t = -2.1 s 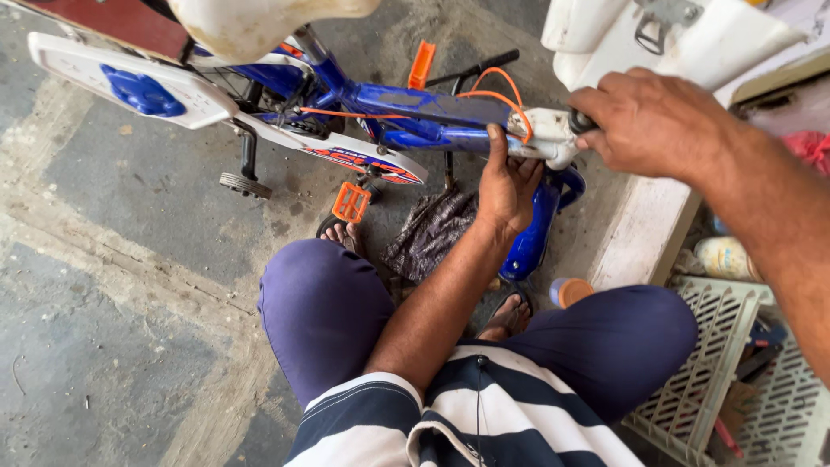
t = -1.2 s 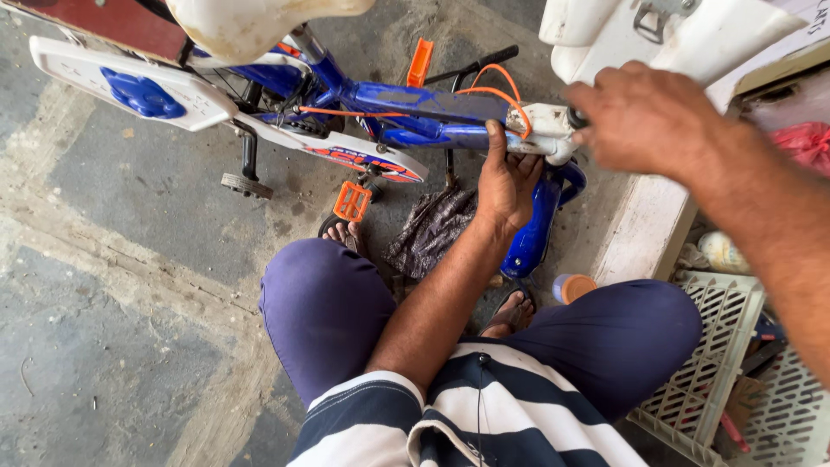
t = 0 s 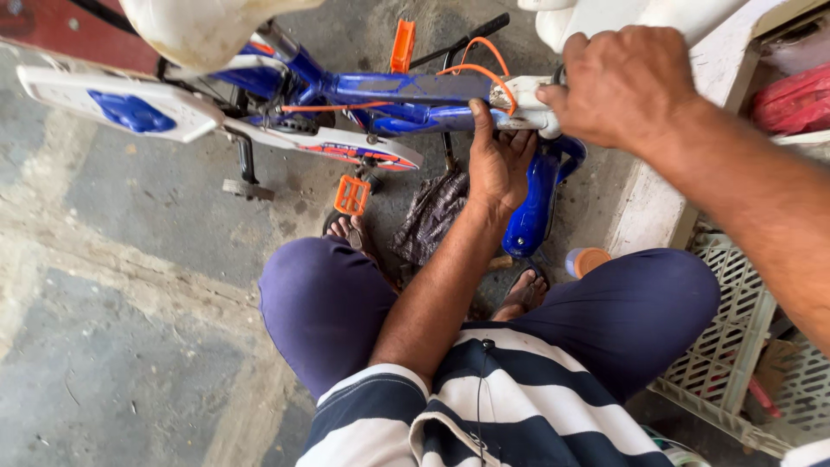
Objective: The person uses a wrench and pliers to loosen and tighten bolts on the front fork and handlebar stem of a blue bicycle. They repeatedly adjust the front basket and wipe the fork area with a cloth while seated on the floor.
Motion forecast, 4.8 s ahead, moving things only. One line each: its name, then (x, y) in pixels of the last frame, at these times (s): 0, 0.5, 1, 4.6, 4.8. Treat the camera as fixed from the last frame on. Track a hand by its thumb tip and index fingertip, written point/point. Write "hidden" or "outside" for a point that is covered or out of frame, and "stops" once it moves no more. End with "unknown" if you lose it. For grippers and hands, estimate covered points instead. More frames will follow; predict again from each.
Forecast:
blue children's bicycle: (373, 100) (365, 93) (384, 89) (360, 88) (360, 76)
black headset nut: (562, 78) (571, 69) (623, 73) stops
left hand: (470, 110)/(508, 101) (470, 109)/(504, 112) (667, 92)/(676, 24) (595, 103)/(597, 71) (586, 88)/(591, 66)
right hand: (554, 98)/(595, 74) (543, 93)/(583, 52) (600, 169)/(628, 126) (549, 261)/(567, 230) (565, 229)/(575, 210)

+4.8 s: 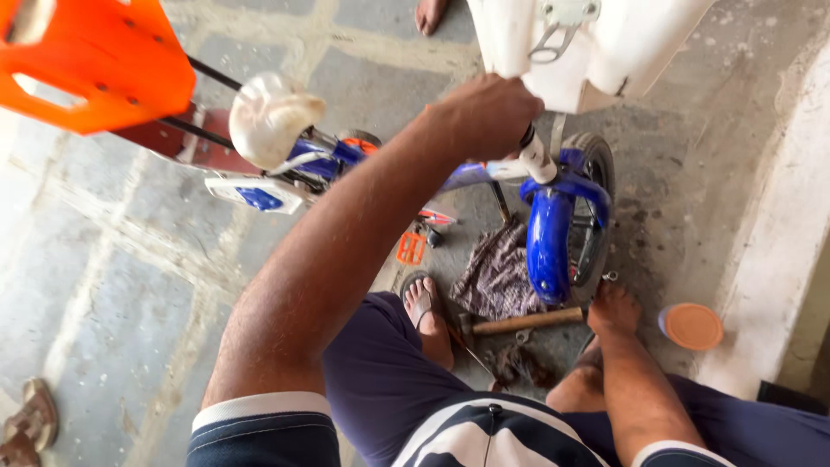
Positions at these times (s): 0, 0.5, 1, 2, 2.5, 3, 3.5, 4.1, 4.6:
red pliers with dark grips: hidden hidden hidden (543, 333) (529, 329) (551, 285) (572, 271) (623, 238) (591, 123)
blue children's bicycle: (357, 162) (365, 164) (389, 174) (378, 176) (381, 176) (401, 173) stops
left hand: (512, 147)/(515, 126) (526, 158)/(539, 122) (544, 162)/(543, 130) (548, 164)/(540, 132) (548, 162)/(539, 131) (455, 191)/(459, 176) (521, 278)/(535, 256) (571, 259)/(559, 222) (554, 225)/(489, 185)
right hand: (588, 286)/(601, 265) (592, 308)/(612, 280) (592, 314)/(609, 287) (580, 349)/(574, 336) (579, 343)/(567, 320) (561, 337)/(546, 308) (591, 312)/(594, 277) (585, 303)/(608, 266) (660, 166)/(647, 94)

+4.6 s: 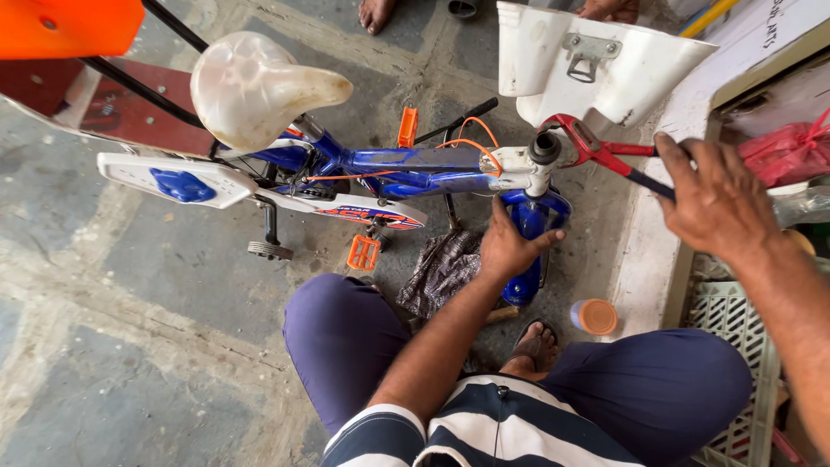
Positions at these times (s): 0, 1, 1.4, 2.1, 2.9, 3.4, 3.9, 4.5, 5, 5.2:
red pliers with dark grips: (610, 154) (604, 143) (600, 147) (599, 167) (588, 158) (587, 160) (577, 163) (782, 243) outside outside
blue children's bicycle: (386, 171) (387, 170) (384, 170) (383, 170) (373, 168) stops
black headset nut: (545, 147) (549, 146) (546, 148) (545, 148) (530, 148) (527, 146) (544, 149) stops
left hand: (559, 236)/(491, 196) (551, 237)/(488, 193) (549, 241)/(487, 195) (548, 238)/(486, 193) (543, 239)/(481, 192) (542, 238)/(480, 190) (541, 240)/(479, 194) (581, 153)/(528, 143) (579, 165)/(545, 150) (584, 165)/(552, 151)
right hand: (662, 196)/(664, 139) (661, 166)/(686, 129) (650, 172)/(692, 132) (660, 214)/(705, 186) (654, 194)/(687, 160) (652, 190)/(685, 162) (621, 185)/(650, 186) (727, 285)/(711, 286) (827, 323)/(797, 327) (813, 329)/(818, 323)

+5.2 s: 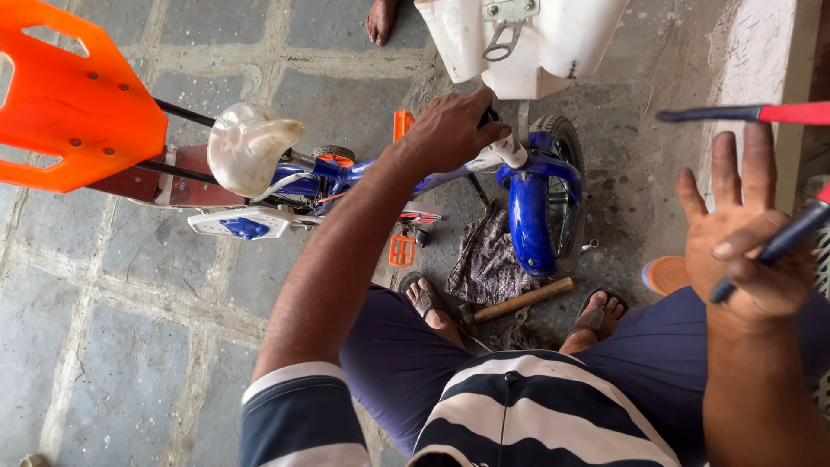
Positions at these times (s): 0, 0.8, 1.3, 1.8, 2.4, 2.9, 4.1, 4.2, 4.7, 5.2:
red pliers with dark grips: (794, 143) (625, 218) (596, 205) (590, 136) (546, 94) (552, 104) (551, 121) (546, 108) (544, 98) (544, 98)
blue children's bicycle: (357, 178) (382, 178) stops
left hand: (514, 130)/(486, 125) (583, 245)/(603, 217) (569, 236)/(587, 215) (532, 204)/(488, 194) (546, 218)/(492, 186) stops
right hand: (735, 265)/(734, 258) (637, 291)/(627, 290) (607, 275)/(601, 270) (597, 180)/(606, 164) (604, 114)/(604, 83) (615, 125)/(637, 93) (617, 161)/(653, 108) (613, 137)/(633, 84) (607, 112)/(619, 39) (606, 113)/(608, 39)

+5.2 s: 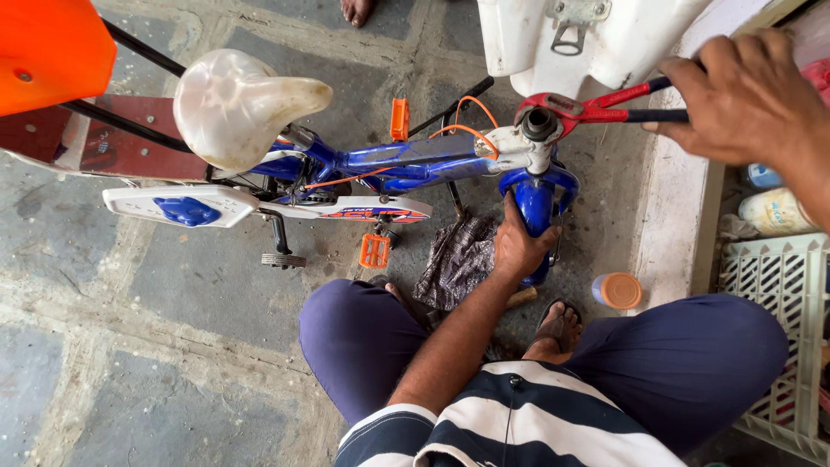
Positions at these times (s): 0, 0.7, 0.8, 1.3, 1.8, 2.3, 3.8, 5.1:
red pliers with dark grips: (595, 110) (597, 141) (593, 137) (592, 106) (594, 137) (593, 134) (603, 105) (605, 107)
right hand: (660, 135)/(675, 63) (649, 182)/(695, 143) (640, 173)/(673, 126) (654, 131)/(663, 62) (643, 189)/(681, 139) (645, 183)/(680, 133) (672, 114)/(706, 73) (667, 129)/(710, 77)

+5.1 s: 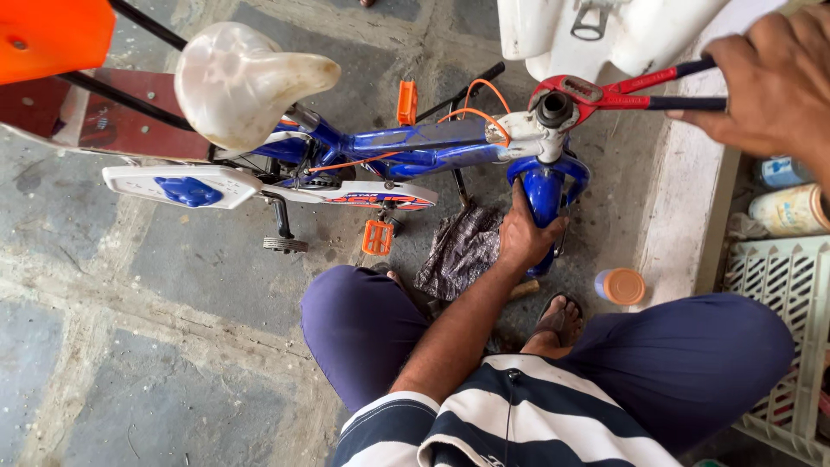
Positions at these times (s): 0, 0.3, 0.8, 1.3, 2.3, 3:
red pliers with dark grips: (613, 95) (607, 126) (620, 180) (607, 209) (609, 227) (609, 227)
white plastic bicycle basket: (600, 32) (600, 32) (600, 32) (600, 32) (609, 4) (605, 23)
blue children's bicycle: (389, 150) (388, 148) (406, 155) (428, 155) (408, 141) (410, 147)
black headset nut: (554, 108) (551, 108) hidden hidden (572, 102) (572, 102)
left hand: (565, 222)/(509, 181) (566, 218)/(506, 177) (585, 105)/(525, 102) (569, 137)/(564, 106) (581, 128)/(552, 58) (582, 132)/(567, 87)
right hand: (676, 119)/(726, 65) (659, 182)/(708, 140) (623, 222)/(613, 221) (610, 206)/(612, 216) (639, 22)/outside (639, 60)/(641, 33)

